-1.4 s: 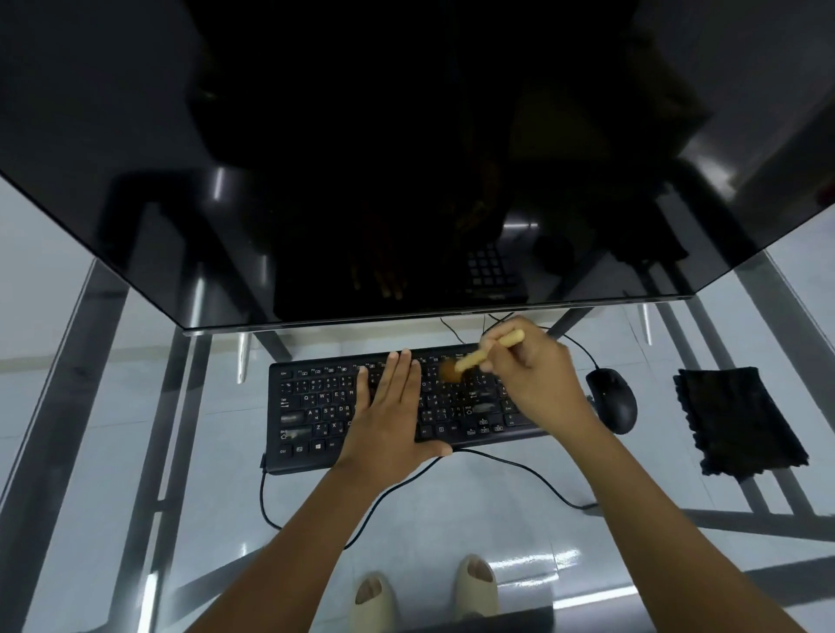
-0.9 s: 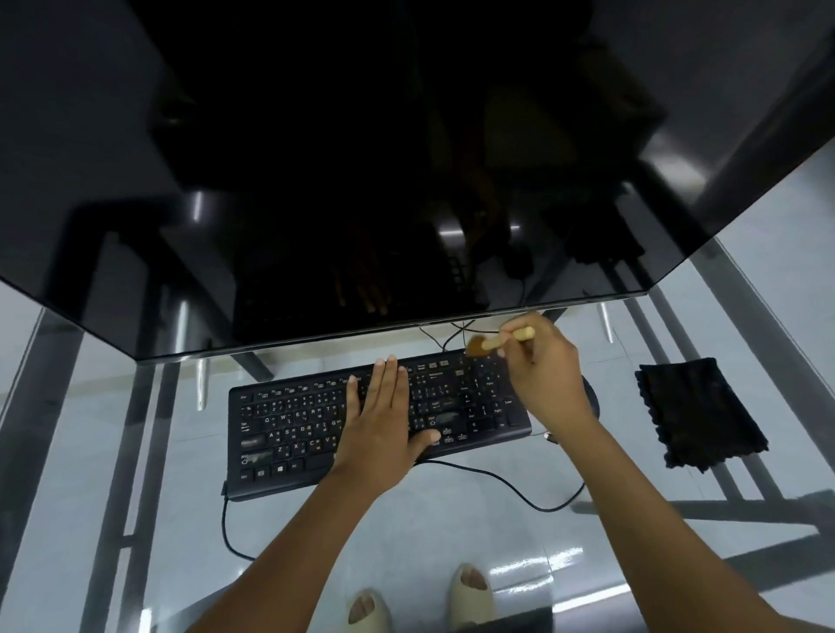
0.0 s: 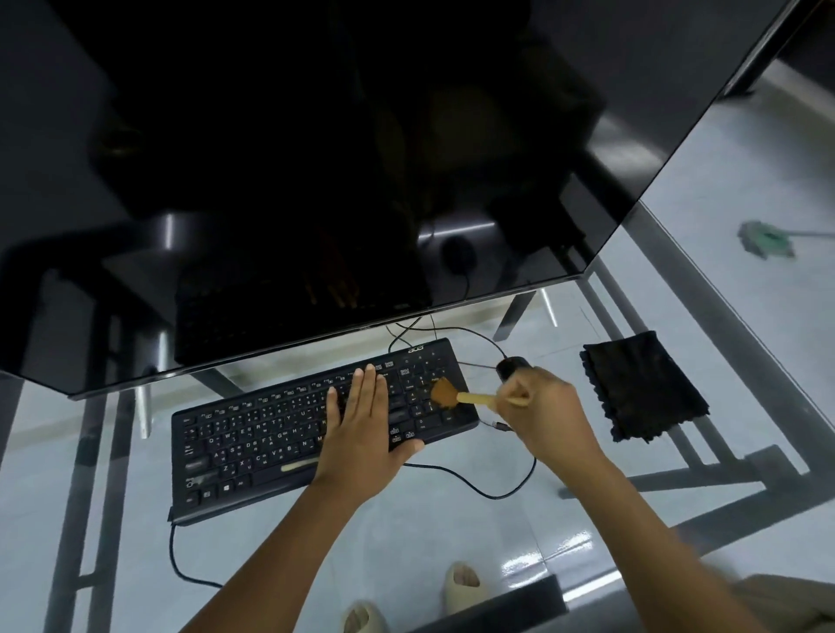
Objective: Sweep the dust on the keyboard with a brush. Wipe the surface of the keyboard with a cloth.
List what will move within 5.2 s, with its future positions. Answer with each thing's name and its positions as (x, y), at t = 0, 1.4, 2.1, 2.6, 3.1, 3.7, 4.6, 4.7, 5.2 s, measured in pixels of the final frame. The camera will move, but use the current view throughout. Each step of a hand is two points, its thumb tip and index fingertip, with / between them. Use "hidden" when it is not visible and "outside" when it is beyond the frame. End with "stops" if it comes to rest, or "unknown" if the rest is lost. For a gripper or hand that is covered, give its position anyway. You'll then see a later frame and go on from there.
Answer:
small yellow-handled brush: (480, 399) (574, 402) stops
black cleaning cloth: (642, 385) (672, 375) (361, 384) (339, 409) (343, 419) (262, 441) (220, 452) (250, 426) (220, 443)
left hand: (425, 435)/(379, 369) (558, 366)/(528, 336) (313, 434)/(276, 397) (237, 505)/(184, 411) (225, 508)/(180, 408) (224, 508)/(180, 410) (219, 505)/(172, 410) (220, 508)/(166, 409) (219, 507)/(162, 409)
right hand: (499, 401)/(505, 407) (629, 367)/(629, 360) (374, 400)/(356, 380) (326, 434)/(315, 413) (342, 451)/(323, 431) (231, 481)/(225, 457) (200, 497)/(182, 489) (245, 441)/(227, 424) (190, 466)/(178, 449)

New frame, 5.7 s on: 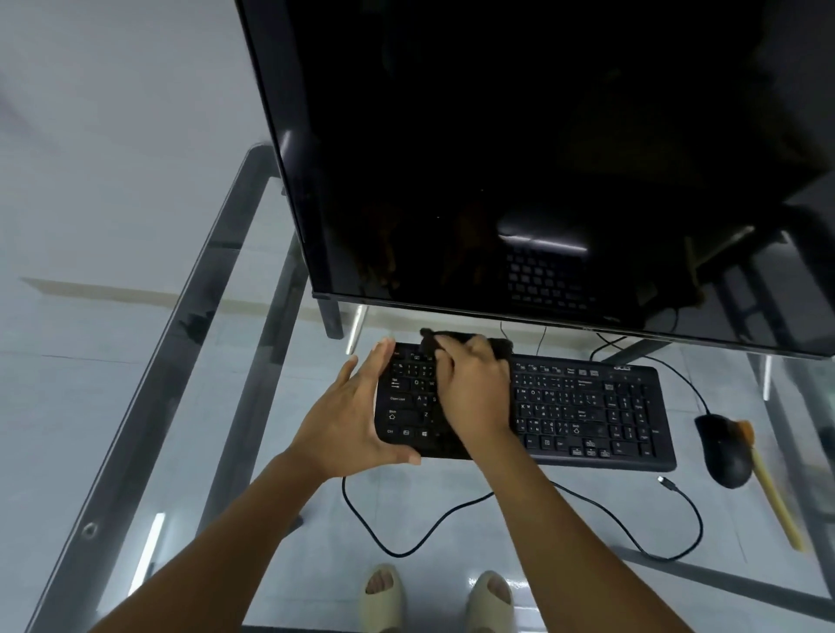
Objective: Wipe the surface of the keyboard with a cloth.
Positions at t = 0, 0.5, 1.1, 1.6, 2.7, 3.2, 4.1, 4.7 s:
black cleaning cloth: (470, 355) (438, 385) (448, 413) (555, 408) (541, 391) (650, 391) (637, 438) (672, 437)
left hand: (426, 458)/(392, 337) (429, 466)/(393, 336) (420, 464)/(393, 341) (439, 447)/(403, 335) (491, 406)/(468, 347) (532, 419)/(500, 366) (596, 466)/(554, 356) (597, 467)/(557, 355)
right hand: (443, 353)/(439, 336) (412, 375)/(406, 353) (403, 453)/(385, 448) (505, 405)/(506, 385) (539, 373)/(537, 352) (595, 381)/(598, 361) (601, 478)/(585, 439) (612, 432)/(605, 405)

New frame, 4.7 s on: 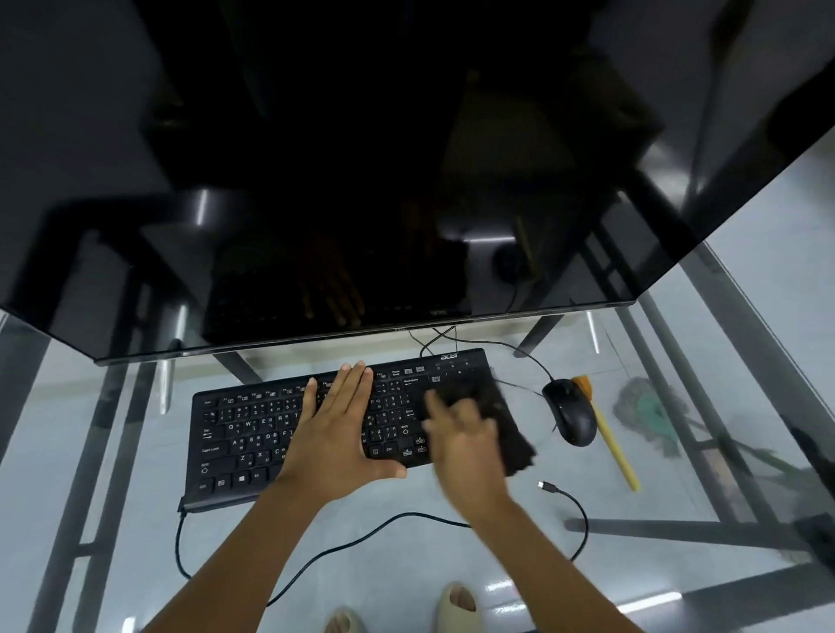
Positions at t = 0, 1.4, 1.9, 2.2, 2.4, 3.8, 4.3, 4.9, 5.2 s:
black cleaning cloth: (485, 415) (491, 376) (493, 391) (458, 384) (492, 393) (476, 375) (499, 392) (430, 410) (490, 387)
left hand: (411, 465)/(367, 363) (412, 466)/(361, 358) (414, 466)/(365, 357) (412, 467)/(363, 360) (411, 467)/(360, 360) (410, 465)/(360, 359) (410, 466)/(359, 360) (402, 462)/(362, 361) (294, 479)/(240, 374)
right hand: (428, 425)/(425, 400) (479, 353)/(477, 335) (485, 367)/(488, 350) (418, 409)/(409, 384) (456, 400)/(447, 374) (444, 383)/(432, 362) (470, 399)/(465, 373) (389, 450)/(370, 420) (462, 389)/(463, 370)

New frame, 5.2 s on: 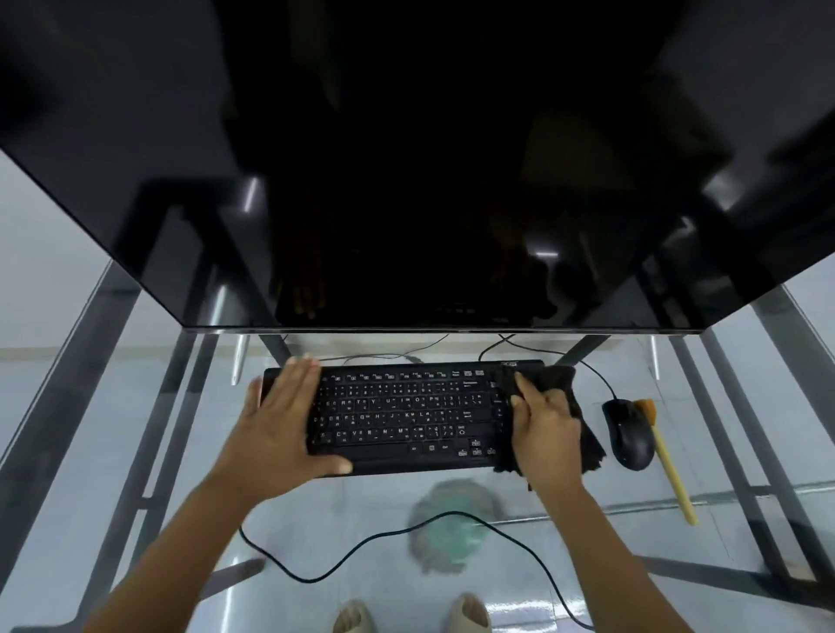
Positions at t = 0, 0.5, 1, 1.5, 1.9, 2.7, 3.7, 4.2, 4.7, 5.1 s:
black cleaning cloth: (548, 398) (496, 396) (354, 409) (342, 386) (327, 376) (323, 427) (319, 397) (340, 380) (377, 419) (453, 415)
left hand: (355, 462)/(312, 355) (343, 471)/(305, 359) (302, 474)/(261, 368) (298, 472)/(269, 361) (295, 474)/(261, 358) (290, 492)/(270, 366) (286, 486)/(264, 362) (284, 485)/(260, 361) (275, 408)/(276, 364) (280, 409)/(276, 371)
right hand: (520, 396)/(521, 378) (445, 401)/(443, 374) (312, 456)/(293, 426) (305, 407)/(294, 389) (291, 386)/(285, 366) (262, 471)/(258, 463) (281, 432)/(274, 414) (301, 394)/(293, 371) (332, 460)/(318, 437) (408, 422)/(411, 395)

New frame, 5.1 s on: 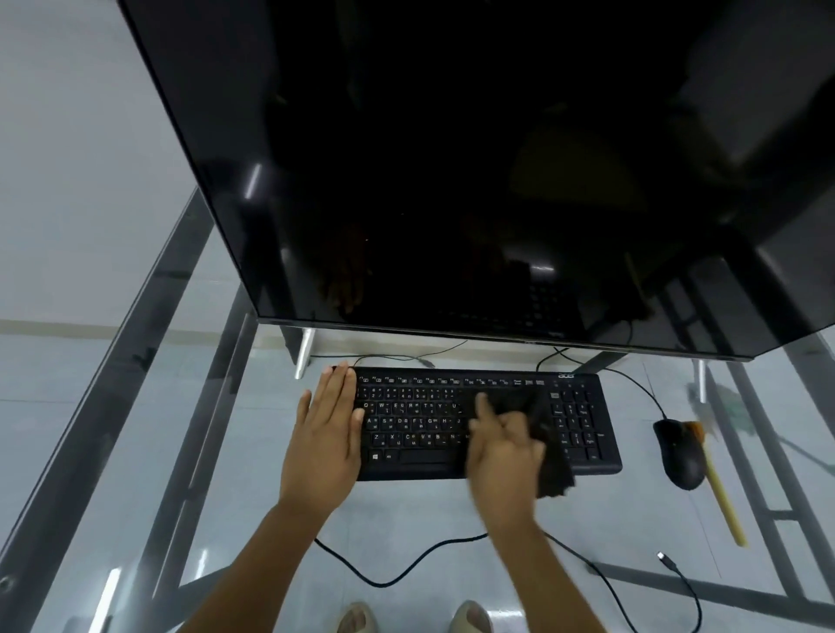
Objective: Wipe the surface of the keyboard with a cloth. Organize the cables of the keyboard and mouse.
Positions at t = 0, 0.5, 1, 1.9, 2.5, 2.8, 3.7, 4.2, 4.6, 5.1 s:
black cleaning cloth: (524, 426) (470, 405) (431, 395) (566, 413) (586, 431) (562, 428) (547, 429) (693, 434) (811, 517) (767, 500)
left hand: (359, 407)/(351, 368) (359, 408)/(353, 369) (357, 409)/(351, 372) (477, 420)/(464, 382) (480, 420)/(468, 381) (480, 421)/(467, 382) (491, 418)/(467, 381) (685, 444)/(668, 427) (800, 477)/(779, 456) (773, 490)/(746, 442)
right hand: (477, 429)/(480, 402) (411, 417)/(411, 381) (388, 421)/(376, 391) (516, 420)/(511, 391) (552, 447)/(545, 417) (515, 443)/(508, 412) (583, 401)/(598, 379) (728, 432)/(731, 426) outside (800, 492)/(808, 469)

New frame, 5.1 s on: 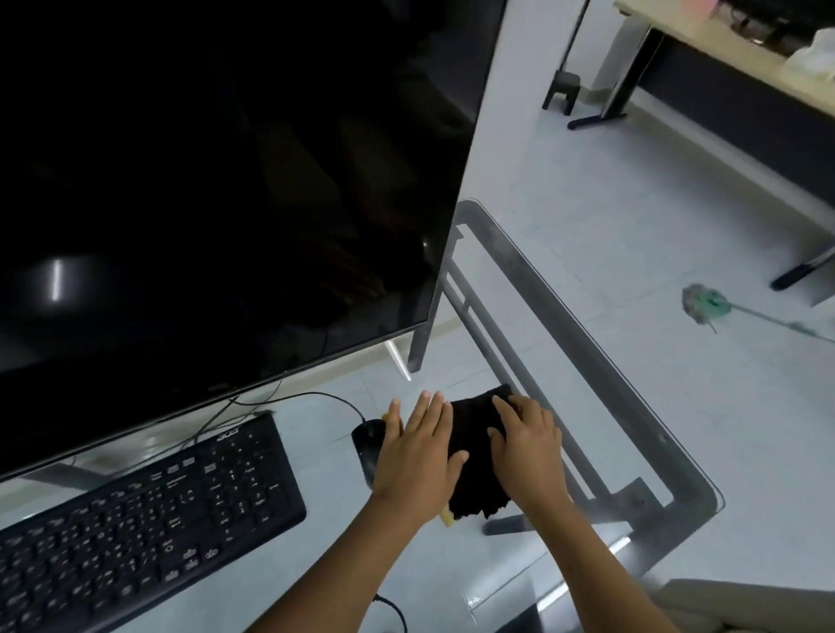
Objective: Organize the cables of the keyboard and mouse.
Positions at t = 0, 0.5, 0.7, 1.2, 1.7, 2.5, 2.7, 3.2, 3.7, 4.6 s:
black keyboard: (130, 532) (130, 532) (130, 532) (107, 552) (85, 529) (39, 521) (31, 524) (19, 525) stops
black wired mouse: (369, 449) (369, 449) (369, 449) (369, 449) (369, 449) (369, 449) (369, 449) (362, 455) (348, 382) (319, 398)
left hand: (461, 451)/(441, 408) (150, 558)/(141, 517) outside outside outside outside outside (203, 512)/(179, 460) (240, 476)/(226, 433) outside
right hand: (498, 433)/(501, 406) (239, 500)/(239, 459) (165, 547)/(165, 500) (230, 508)/(271, 482) (233, 469)/(270, 456) (197, 506)/(243, 428) (206, 497)/(247, 427) (360, 498)/(367, 449) (363, 416)/(357, 377) (165, 541)/(146, 499)

